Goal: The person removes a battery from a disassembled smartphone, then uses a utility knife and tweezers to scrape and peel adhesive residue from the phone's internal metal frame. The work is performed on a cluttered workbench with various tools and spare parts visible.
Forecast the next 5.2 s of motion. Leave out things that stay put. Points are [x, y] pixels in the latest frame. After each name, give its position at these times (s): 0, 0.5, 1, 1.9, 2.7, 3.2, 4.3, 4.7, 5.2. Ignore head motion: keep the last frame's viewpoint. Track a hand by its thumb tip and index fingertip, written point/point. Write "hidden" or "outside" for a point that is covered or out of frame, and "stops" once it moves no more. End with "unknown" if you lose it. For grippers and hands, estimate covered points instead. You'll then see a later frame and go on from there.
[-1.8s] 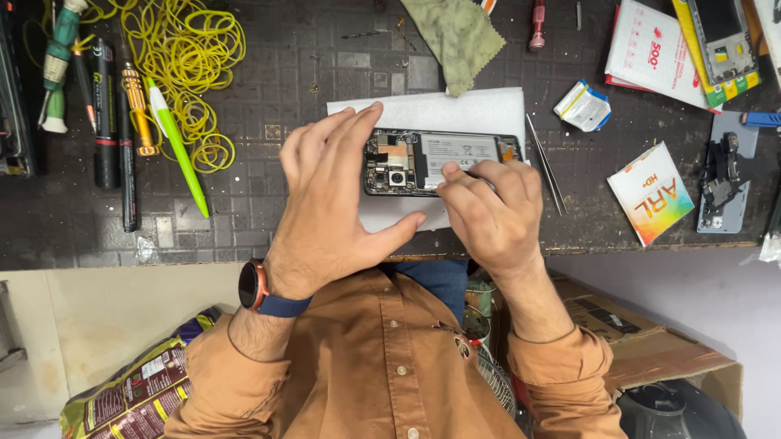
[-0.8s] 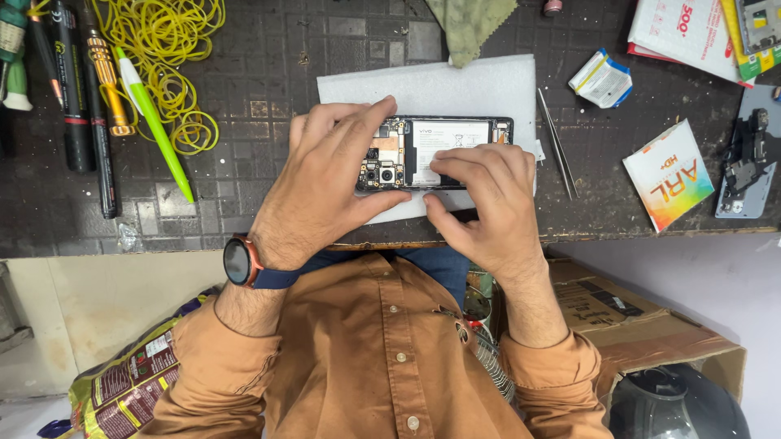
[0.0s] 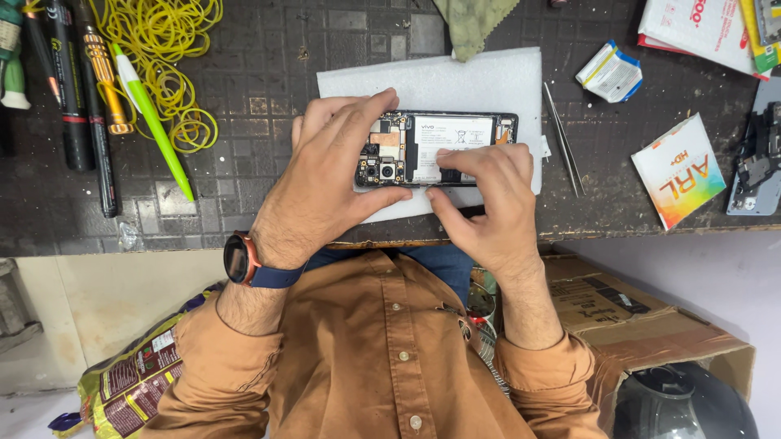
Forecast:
opened smartphone with exposed battery: [436, 149] [442, 147] [441, 144] [451, 157] [441, 155] [463, 157] [461, 154] [466, 154] [465, 159]
left hand: [403, 201]/[390, 93] [409, 195]/[400, 84] [413, 188]/[408, 96] [420, 199]/[395, 91] [413, 189]/[403, 88] [431, 206]/[423, 97] [439, 200]/[425, 151] [432, 204]/[423, 154] [434, 207]/[424, 157]
right hand: [435, 188]/[445, 165] [440, 187]/[450, 159] [438, 186]/[448, 160] [444, 199]/[456, 160] [443, 196]/[461, 152] [457, 202]/[503, 123] [463, 196]/[516, 114] [461, 202]/[512, 124] [464, 203]/[515, 126]

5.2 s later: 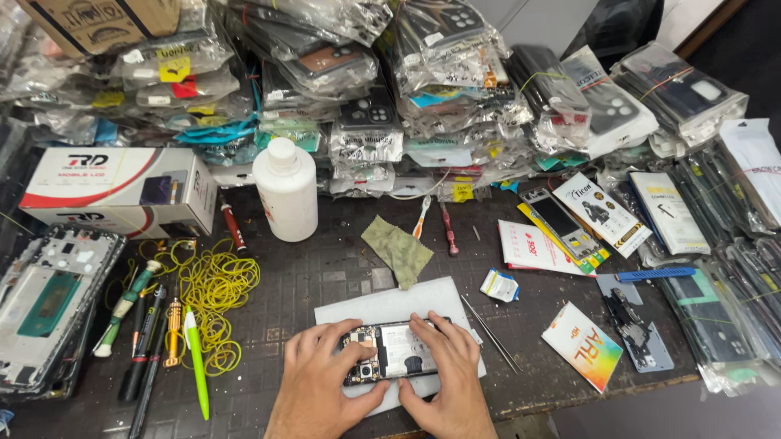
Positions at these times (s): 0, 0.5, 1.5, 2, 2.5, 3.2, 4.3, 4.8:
opened smartphone with exposed battery: [395, 350] [393, 344] [394, 328] [391, 319] [385, 318] [390, 317] [393, 327] [393, 330]
left hand: [385, 387]/[370, 353] [380, 381]/[363, 340] [373, 349]/[357, 299] [368, 336]/[368, 304] [367, 335]/[378, 314] [363, 335]/[370, 302] [365, 339]/[358, 313] [369, 344]/[359, 325]
right hand: [406, 384]/[415, 324] [401, 380]/[402, 327] [404, 336]/[411, 325] [406, 320]/[407, 316] [407, 318]/[401, 313] [410, 320]/[401, 314] [416, 334]/[405, 324] [416, 336]/[406, 326]

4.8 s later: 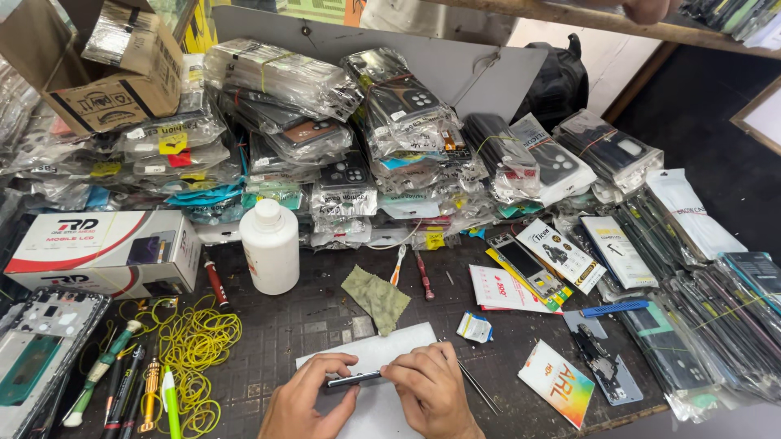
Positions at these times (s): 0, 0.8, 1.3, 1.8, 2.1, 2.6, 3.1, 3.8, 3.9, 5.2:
opened smartphone with exposed battery: [376, 377] [375, 375] [376, 376] [374, 380] [375, 381] [376, 380] [375, 379] [374, 378] [374, 378] [395, 358]
left hand: [353, 393]/[343, 374] [353, 391]/[344, 371] [357, 396]/[349, 354] [358, 396]/[356, 370] [358, 397]/[357, 377] [358, 397]/[356, 377] [357, 394]/[356, 375] [358, 394]/[358, 374] [358, 394]/[358, 373] [358, 403]/[339, 341]
right hand: [398, 381]/[388, 370] [397, 379]/[388, 370] [396, 381]/[387, 372] [397, 383]/[387, 374] [396, 384]/[387, 376] [399, 386]/[388, 377] [396, 381]/[384, 374] [394, 379]/[385, 374] [394, 379]/[385, 373] [419, 365]/[431, 364]

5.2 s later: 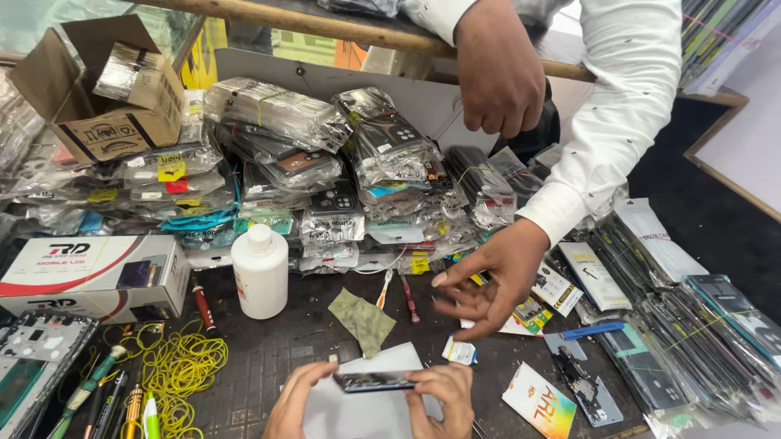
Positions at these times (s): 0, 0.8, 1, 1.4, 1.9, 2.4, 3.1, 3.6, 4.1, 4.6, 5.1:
opened smartphone with exposed battery: [386, 380] [445, 326] [505, 312] hidden hidden hidden hidden hidden hidden hidden hidden
left hand: [349, 427]/[329, 364] [343, 412]/[326, 352] [342, 413]/[327, 353] [339, 414]/[328, 359] [343, 410]/[332, 358] [345, 411]/[336, 359] [344, 412]/[336, 360] [345, 411]/[336, 363] [344, 409]/[332, 365] [343, 404]/[333, 369] [352, 410]/[344, 375]
right hand: [410, 387]/[422, 386] [475, 354]/[518, 349] [511, 338]/[570, 338] [457, 311]/[489, 298] [440, 324]/[453, 311] [442, 323]/[453, 314] [446, 324]/[461, 309] [449, 324]/[482, 303] [445, 325]/[446, 314] [410, 347]/[408, 344] [421, 338]/[422, 341]

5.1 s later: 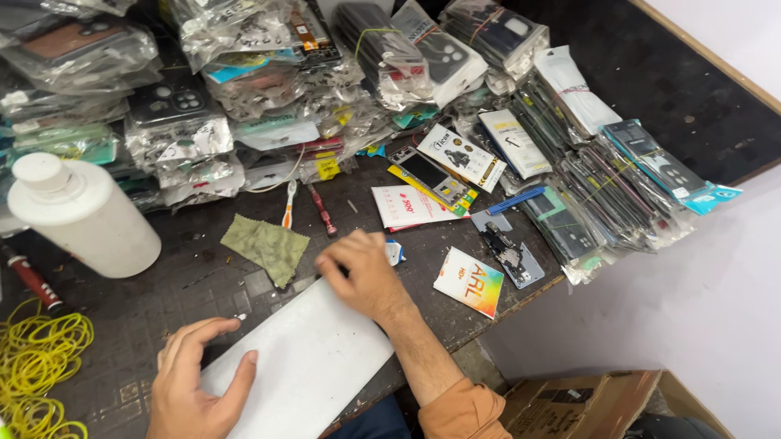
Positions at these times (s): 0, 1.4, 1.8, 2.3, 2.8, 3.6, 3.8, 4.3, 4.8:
white foam pad: [297, 363] [261, 354] [263, 352] [272, 347] stops
left hand: [252, 358]/[231, 326] [262, 438]/[251, 393] outside/[248, 394] outside/[232, 379] outside/[226, 406] outside outside outside outside
right hand: [321, 261]/[325, 263] [332, 274]/[337, 271] [351, 233]/[358, 234] [385, 214]/[390, 215] [351, 224]/[360, 224] [345, 230]/[353, 232] stops

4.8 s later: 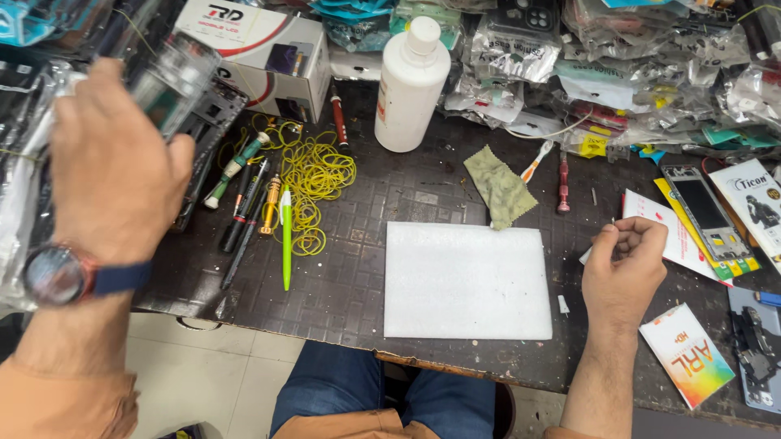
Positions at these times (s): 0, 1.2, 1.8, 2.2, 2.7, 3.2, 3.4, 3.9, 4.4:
silver phone mid-frame with green patch: [156, 104] [482, 297] [482, 304] [468, 299] [463, 296] [467, 302] [469, 304] [446, 291] [347, 255]
left hand: [176, 131]/[109, 63] [492, 287]/[497, 263] [490, 306]/[514, 279] [484, 331]/[498, 278] [448, 342]/[470, 233] [476, 353]/[478, 245] [481, 354]/[478, 248] [446, 307]/[491, 252] [332, 270]/[382, 192]
right hand: [612, 227]/[618, 231] [615, 226]/[615, 230] [591, 228]/[593, 220] [586, 228]/[588, 220] [582, 231]/[583, 226] [579, 232]/[580, 227] [579, 231]/[580, 226] [568, 233]/[568, 230] [516, 251]/[531, 226]

